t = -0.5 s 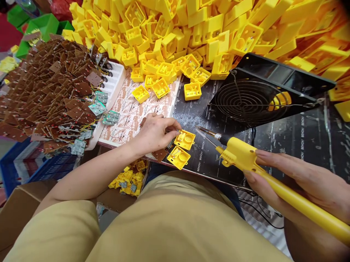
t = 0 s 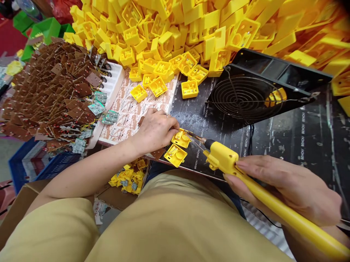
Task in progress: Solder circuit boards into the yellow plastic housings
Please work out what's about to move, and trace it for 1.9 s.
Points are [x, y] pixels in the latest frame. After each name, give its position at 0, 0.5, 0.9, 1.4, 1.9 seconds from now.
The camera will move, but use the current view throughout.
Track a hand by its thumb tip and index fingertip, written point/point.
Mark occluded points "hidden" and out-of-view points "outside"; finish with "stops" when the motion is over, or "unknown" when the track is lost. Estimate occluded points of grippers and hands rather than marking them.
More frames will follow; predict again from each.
yellow soldering gun: [229, 162] [228, 161] [241, 151] [225, 131] [211, 112]
yellow plastic housing: [190, 89] [190, 89] [190, 89] [184, 100] [179, 116]
left hand: [176, 129]/[174, 131] [176, 129]/[175, 131] [176, 129]/[173, 131] [175, 103]/[180, 105] [152, 122]/[152, 116]
right hand: [229, 172]/[235, 165] [227, 174]/[232, 175] [238, 166]/[257, 148] unknown

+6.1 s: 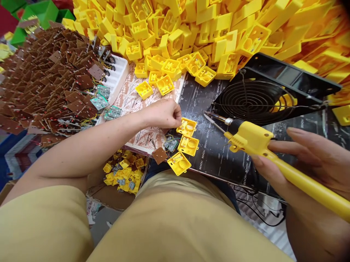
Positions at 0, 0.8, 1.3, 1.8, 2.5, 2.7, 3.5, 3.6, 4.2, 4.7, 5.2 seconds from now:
yellow soldering gun: hidden hidden hidden [255, 132] [216, 127] [214, 123] [217, 129] [197, 131] [212, 121] [221, 122] [219, 121]
yellow plastic housing: hidden hidden hidden [179, 136] [204, 143] [203, 141] [204, 146] [198, 147] [209, 142] stops
yellow plastic housing: hidden hidden hidden [162, 146] [169, 144] [173, 140] [189, 138] stops
yellow plastic housing: hidden hidden hidden hidden [169, 123] [168, 121] [170, 123] [167, 127] [169, 137] stops
bunch of wired circuit boards: [108, 107] [108, 107] [108, 107] [108, 107] [108, 107] [108, 107] [108, 107] [108, 107] [108, 107] [99, 93] [121, 92]

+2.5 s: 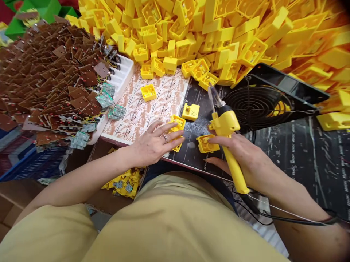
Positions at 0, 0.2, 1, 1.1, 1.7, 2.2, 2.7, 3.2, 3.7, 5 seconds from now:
yellow soldering gun: [225, 127] [222, 124] [225, 130] [206, 132] [220, 122] [229, 123] [227, 123] [230, 121] [212, 114] [215, 130]
yellow plastic housing: [208, 144] [207, 142] [207, 148] [202, 148] [213, 143] [215, 141] [214, 142] [215, 142] [207, 143] hidden
yellow plastic housing: [176, 143] [180, 140] [199, 138] stops
yellow plastic housing: [177, 124] [175, 122] [178, 123] [174, 127] [178, 136] stops
bunch of wired circuit boards: [112, 106] [112, 106] [112, 106] [112, 106] [112, 106] [105, 90] [131, 90] [164, 112] stops
wired brown circuit board: hidden hidden hidden hidden hidden hidden hidden [100, 72] [178, 138] [178, 155]
left hand: [169, 145]/[183, 140] [170, 147]/[186, 146] [174, 132]/[185, 117] [171, 131]/[179, 118] [178, 142]/[178, 118] [112, 91]/[111, 87] [137, 62]/[138, 71] [108, 84]/[107, 88] [173, 141]/[175, 140] [177, 157]/[171, 156]
right hand: [208, 158]/[208, 142] [202, 150]/[207, 137] [199, 163]/[203, 144] [194, 160]/[193, 147] [200, 148]/[202, 132] [204, 143]/[209, 127] [205, 141]/[208, 126] [204, 143]/[210, 131] [185, 151]/[192, 135] [191, 158]/[202, 141]

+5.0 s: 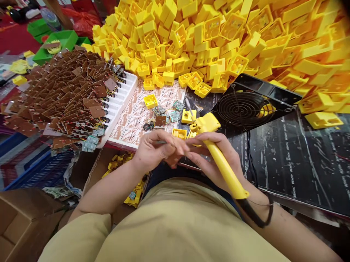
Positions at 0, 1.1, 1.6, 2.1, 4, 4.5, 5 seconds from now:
yellow soldering gun: [208, 127] hidden hidden [222, 171] [225, 162] hidden hidden
yellow plastic housing: [179, 134] [179, 134] [179, 134] [179, 134] [179, 134] [179, 134] [185, 144]
left hand: [176, 147]/[171, 150] [174, 143]/[174, 144] [173, 143]/[173, 145] [173, 143]/[175, 144] [177, 138]/[175, 141] stops

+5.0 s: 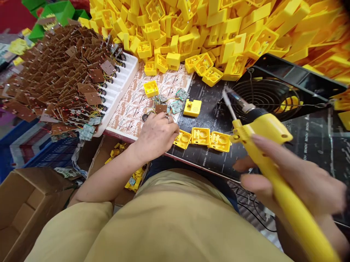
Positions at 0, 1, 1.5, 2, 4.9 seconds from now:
yellow soldering gun: hidden [212, 117] [215, 119] [264, 129] [284, 151]
yellow plastic housing: [201, 136] [191, 135] [191, 138] stops
wired brown circuit board: hidden hidden [168, 119] [195, 140] hidden
left hand: [176, 132]/[173, 134] [164, 103]/[157, 103] [170, 118]/[172, 118] [175, 142]/[186, 129] [178, 137]/[177, 139]

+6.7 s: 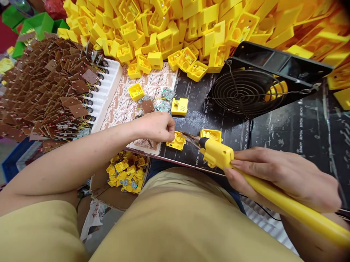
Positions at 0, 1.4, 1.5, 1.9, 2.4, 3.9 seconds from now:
yellow soldering gun: [220, 156] [258, 139] [239, 129] [210, 124] [209, 120] [213, 110]
yellow plastic housing: [211, 137] [211, 137] [211, 137] [193, 141] [191, 136] [179, 139]
bunch of wired circuit boards: [152, 106] [152, 106] [152, 106] [152, 106] [153, 95] [148, 102]
left hand: [168, 136]/[167, 139] [176, 149]/[183, 133] [176, 153]/[188, 142] [134, 136]/[143, 133] [160, 91]/[151, 90] [154, 126]/[160, 120]
right hand: [223, 166]/[236, 173] [232, 165]/[227, 156] [219, 155]/[218, 148] [193, 148]/[195, 140] [190, 145]/[194, 135] [191, 134]/[184, 129]

